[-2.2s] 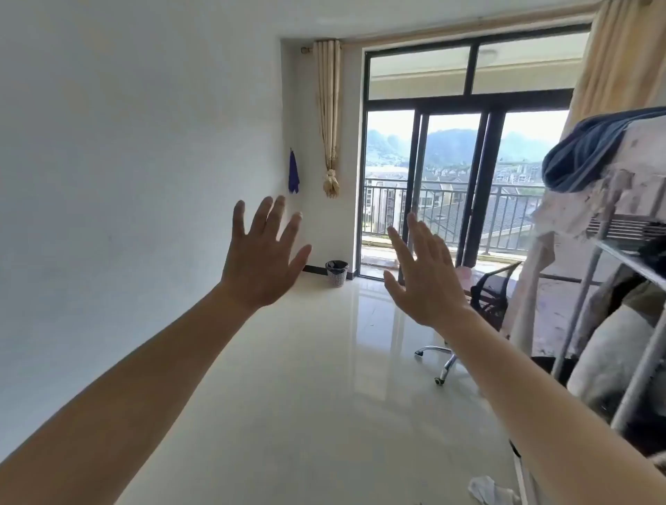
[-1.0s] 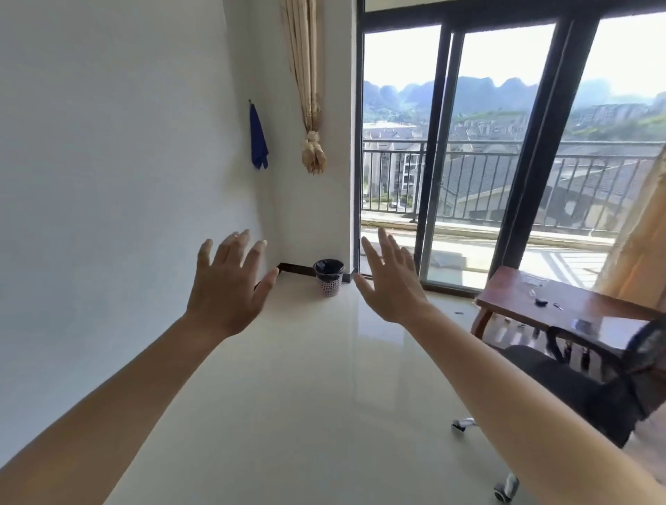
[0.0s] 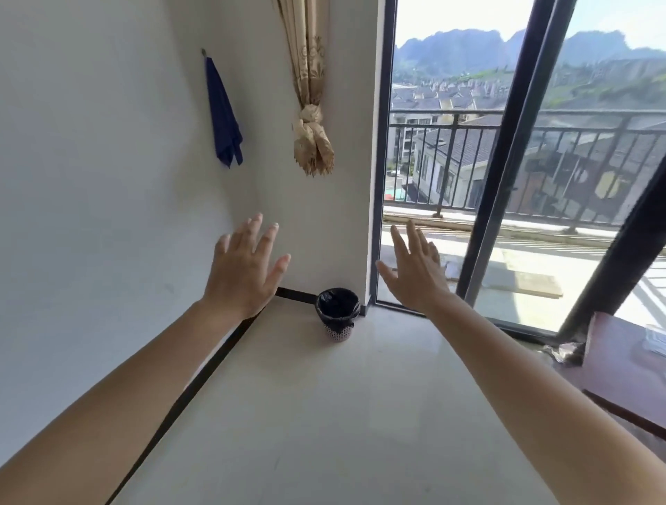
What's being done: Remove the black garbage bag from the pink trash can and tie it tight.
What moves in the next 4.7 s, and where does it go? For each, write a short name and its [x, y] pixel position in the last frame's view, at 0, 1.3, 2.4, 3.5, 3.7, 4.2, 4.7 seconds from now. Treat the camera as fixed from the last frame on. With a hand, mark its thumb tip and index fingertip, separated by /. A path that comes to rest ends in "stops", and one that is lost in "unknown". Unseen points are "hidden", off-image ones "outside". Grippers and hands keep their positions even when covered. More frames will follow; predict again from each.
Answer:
black garbage bag: [338, 307] [338, 307] [332, 299] stops
left hand: [284, 255]/[272, 230] [321, 264]/[317, 262] [310, 290]/[322, 295] [325, 281]/[322, 279] [322, 277]/[319, 276] [331, 289]/[323, 282] [330, 280]/[329, 280]
right hand: [380, 260]/[397, 224] [355, 269]/[365, 267] [348, 305]/[349, 308] [356, 289]/[359, 281] [354, 286]/[357, 278] [351, 304]/[364, 307] [344, 291]/[344, 292]

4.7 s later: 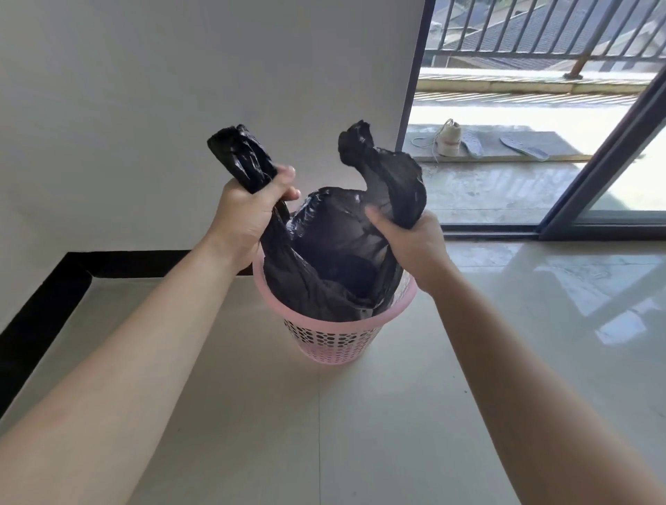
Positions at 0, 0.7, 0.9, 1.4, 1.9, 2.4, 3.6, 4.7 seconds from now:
black garbage bag: [333, 250] [316, 268] [317, 266] [322, 278] [320, 286] [328, 287] [315, 284] [317, 284]
left hand: [295, 173]/[288, 174] [302, 188]/[299, 180] [305, 213]/[286, 190] [281, 178]/[266, 207] [327, 248]/[328, 258] [321, 223]/[334, 248] [294, 218]/[299, 211] [296, 232]/[291, 214]
right hand: [367, 211]/[368, 219] [345, 255]/[363, 264] [361, 241]/[365, 270] [348, 232]/[369, 263] [334, 269]/[358, 284] [382, 214]/[357, 240] [327, 276]/[334, 275] [329, 278]/[329, 279]

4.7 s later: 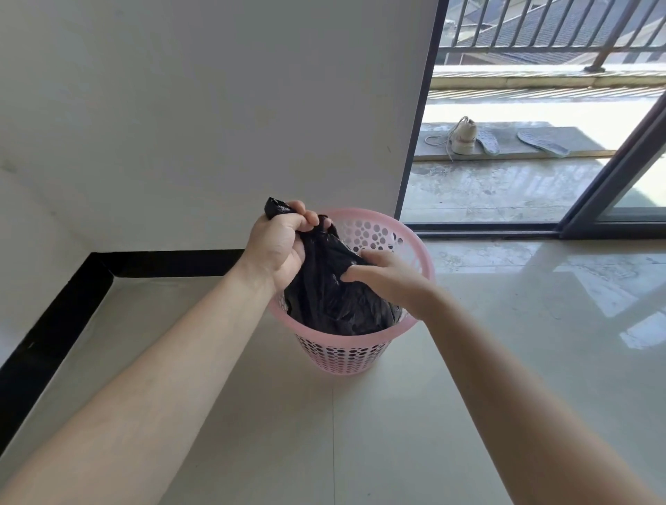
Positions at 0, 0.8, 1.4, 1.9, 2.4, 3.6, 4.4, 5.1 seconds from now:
black garbage bag: [331, 283] [336, 288] [342, 283] [342, 289] [345, 295] [339, 275] [343, 295] [340, 295]
left hand: [310, 231]/[305, 213] [312, 242]/[312, 225] [259, 230]/[269, 227] [288, 172]/[312, 185] [328, 209]/[310, 246] [302, 175]/[321, 214] [340, 230]/[318, 225] [340, 241]/[333, 236]
right hand: [343, 277]/[342, 278] [380, 226]/[372, 234] [474, 243]/[455, 253] [366, 260]/[382, 242] [392, 226]/[395, 228] [385, 204]/[369, 208] [375, 243]/[374, 259] [350, 247]/[346, 255]

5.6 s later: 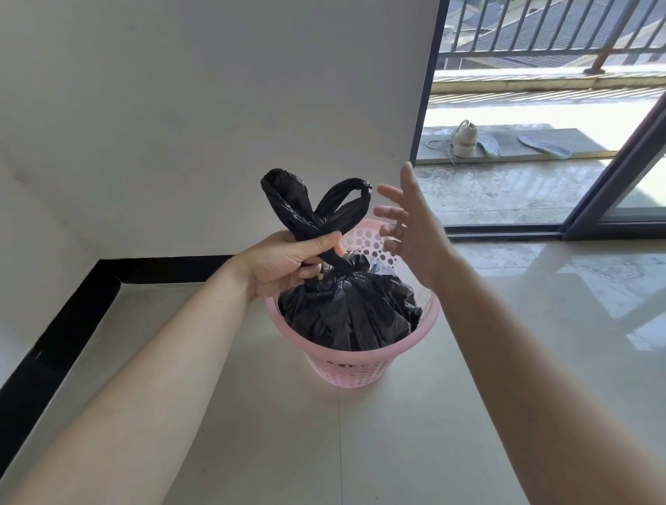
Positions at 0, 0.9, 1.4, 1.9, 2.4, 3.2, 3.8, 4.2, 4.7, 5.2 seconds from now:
black garbage bag: [347, 297] [333, 278] [341, 295] [338, 301] [351, 294] [336, 298] [344, 302] [345, 320] [346, 306] outside
left hand: [341, 235]/[343, 253] [303, 230]/[301, 220] [321, 254]/[321, 238] [322, 239]/[324, 236] [330, 236]/[322, 230] [325, 235]/[325, 232] [301, 218]/[241, 170] [333, 295]/[327, 279] [334, 279]/[335, 278] outside
right hand: [398, 169]/[370, 192] [362, 255]/[355, 257] [343, 242]/[335, 246] [321, 257]/[332, 260] [340, 261]/[343, 255] [344, 252]/[351, 260] [370, 263]/[374, 265] [365, 285]/[364, 275] [360, 297]/[368, 288] outside

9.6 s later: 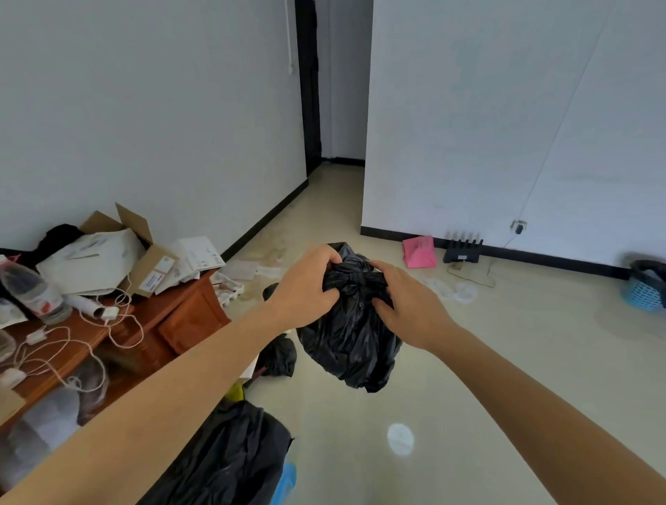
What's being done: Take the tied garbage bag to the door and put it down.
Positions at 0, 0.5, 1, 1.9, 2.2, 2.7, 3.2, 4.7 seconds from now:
black garbage bag: [350, 321] [338, 208] [334, 162] [312, 126] [315, 121] [314, 114] [312, 127] [312, 182]
left hand: [333, 288]/[339, 263] [325, 182]/[327, 165] [325, 138]/[327, 127] [307, 110]/[307, 102] [309, 104]/[310, 97] [308, 100]/[309, 95] [307, 114]/[307, 112] [307, 139]/[303, 140]
right hand: [375, 296]/[371, 258] [350, 179]/[344, 161] [342, 138]/[339, 123] [316, 111]/[313, 101] [318, 106]/[316, 96] [317, 101]/[316, 96] [314, 115]/[313, 114] [314, 140]/[314, 141]

